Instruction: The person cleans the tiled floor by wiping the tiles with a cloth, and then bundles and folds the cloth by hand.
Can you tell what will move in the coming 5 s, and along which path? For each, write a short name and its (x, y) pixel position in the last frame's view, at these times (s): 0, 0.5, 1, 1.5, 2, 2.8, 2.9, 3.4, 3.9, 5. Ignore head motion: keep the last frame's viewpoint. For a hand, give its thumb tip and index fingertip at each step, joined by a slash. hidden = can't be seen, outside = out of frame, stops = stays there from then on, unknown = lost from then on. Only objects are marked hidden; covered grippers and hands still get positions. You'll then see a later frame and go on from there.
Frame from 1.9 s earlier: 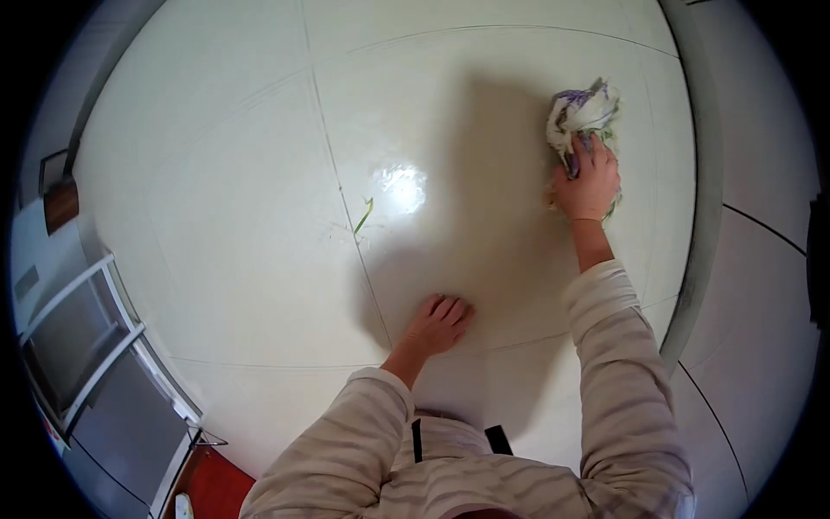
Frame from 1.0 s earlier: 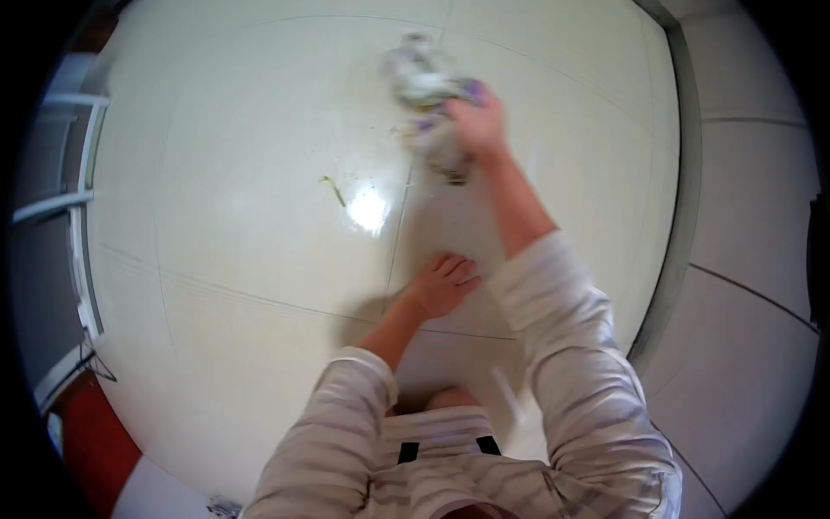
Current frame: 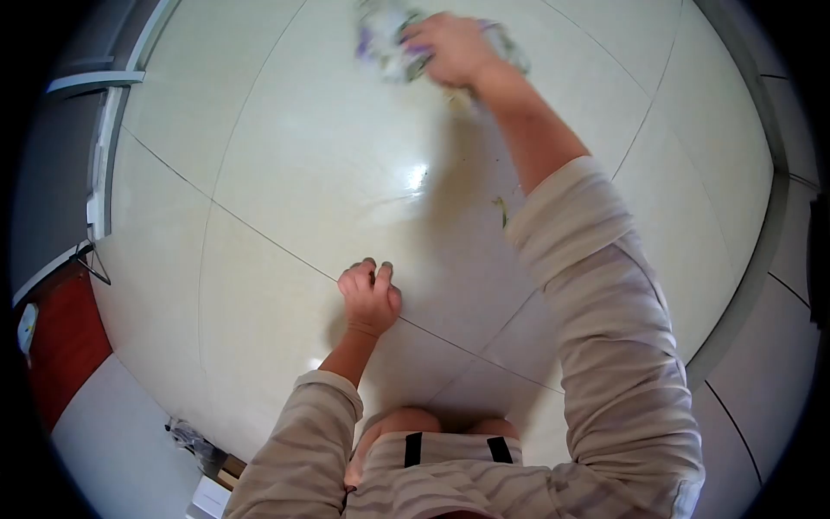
white floral cloth: (415, 45) (487, 223) (572, 127) (576, 237) (611, 298) (557, 335) (552, 339) (542, 296) (541, 228) (542, 227)
left hand: (385, 286)/(390, 266) (391, 286)/(392, 265) (389, 284)/(390, 263) (388, 280)/(389, 263) (524, 297)/(521, 274) (496, 303)/(509, 284) (466, 298)/(482, 277) (480, 295)/(431, 268) (490, 230)/(493, 183) (512, 245)/(544, 193)
right hand: (441, 64)/(417, 47) (530, 239)/(513, 240) (597, 150)/(584, 121) (600, 261)/(593, 229) (628, 324)/(628, 289) (583, 363)/(594, 343) (595, 370)/(605, 352) (583, 341)/(590, 342) (587, 195)/(612, 188) (543, 220)/(539, 206)

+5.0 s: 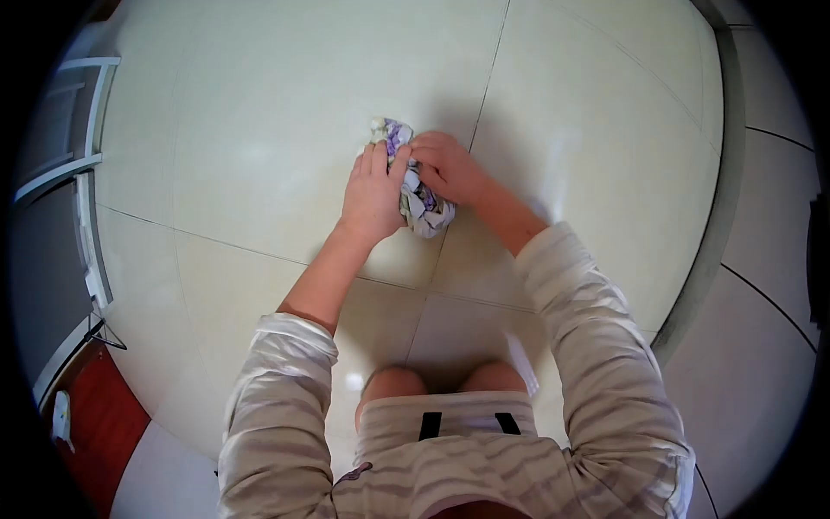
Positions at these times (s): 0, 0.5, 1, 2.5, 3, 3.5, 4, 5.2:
white floral cloth: (412, 182) (417, 163) (399, 288) (318, 52) (358, 160) (389, 132) (392, 128) (466, 209)
left hand: (400, 210)/(406, 146) (405, 186)/(388, 145) (414, 302)/(415, 265) (273, 239)/(272, 235) (270, 239)/(270, 233) (270, 239)/(270, 232) (272, 240)/(272, 231) (269, 232)/(270, 230)
right hand: (420, 173)/(407, 161) (464, 170)/(483, 136) (407, 331)/(434, 237) (318, 56)/(328, 28) (396, 170)/(370, 143) (418, 146)/(399, 109) (406, 160)/(393, 115) (520, 200)/(477, 163)

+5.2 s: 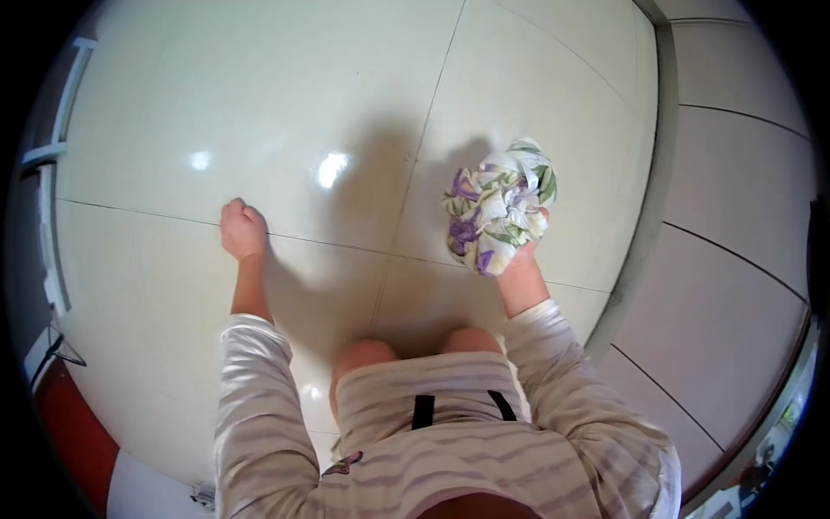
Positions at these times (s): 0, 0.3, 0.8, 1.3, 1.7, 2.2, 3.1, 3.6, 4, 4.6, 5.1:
white floral cloth: (499, 205) (492, 210) (503, 219) (475, 215) (487, 200) (483, 20) (281, 15) (421, 83) (372, 137) outside (390, 129)
left hand: (243, 208)/(244, 206) (246, 179)/(253, 175) (317, 184)/(324, 169) (329, 44)/(326, 12) (336, 86)/(339, 50) (221, 128)/(221, 128) (221, 126)/(220, 119) stops
right hand: (543, 203)/(501, 162) (539, 190)/(499, 162) (535, 197)/(506, 176) (488, 210)/(463, 203) (503, 191)/(477, 185) outside/(467, 10) (292, 25)/(295, 11) (424, 93)/(418, 78) (375, 137)/(390, 123) (291, 7)/outside (391, 148)/(393, 129)

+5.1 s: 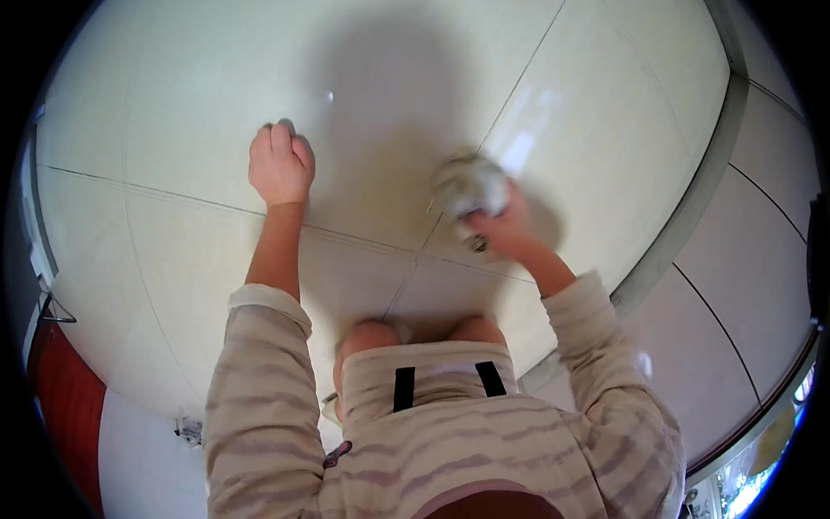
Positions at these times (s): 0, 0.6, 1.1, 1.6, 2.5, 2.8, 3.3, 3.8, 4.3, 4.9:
white floral cloth: (471, 192) (419, 202) (459, 155) (389, 221) (404, 192) (401, 193) (526, 280) (526, 321) (522, 319) (513, 312)
left hand: (292, 135)/(291, 128) (292, 136)/(290, 127) (292, 138)/(288, 130) (293, 137)/(289, 130) (293, 137)/(290, 130) (291, 150)/(286, 146) (421, 278)/(421, 267) (414, 213)/(415, 189) (408, 178)/(402, 167) (487, 320)/(491, 315)
right hand: (471, 214)/(471, 189) (416, 204)/(430, 193) (450, 159)/(461, 145) (386, 244)/(371, 209) (393, 201)/(387, 167) (400, 214)/(398, 181) (557, 268)/(533, 241) (547, 310)/(529, 296) (536, 311)/(518, 295) (534, 299)/(519, 289)

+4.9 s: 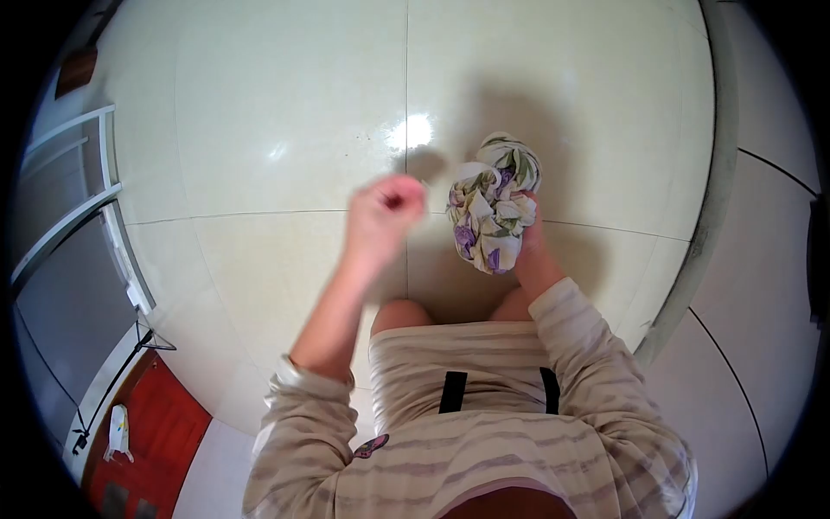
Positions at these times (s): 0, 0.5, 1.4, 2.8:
white floral cloth: (493, 204) (476, 186) (480, 198) (466, 193)
left hand: (413, 187)/(416, 181) (468, 224)/(479, 212) (303, 143)/(308, 106) (303, 170)/(311, 176)
right hand: (511, 182)/(487, 176) (509, 165)/(455, 155) (513, 164)/(464, 151) (494, 150)/(439, 151)

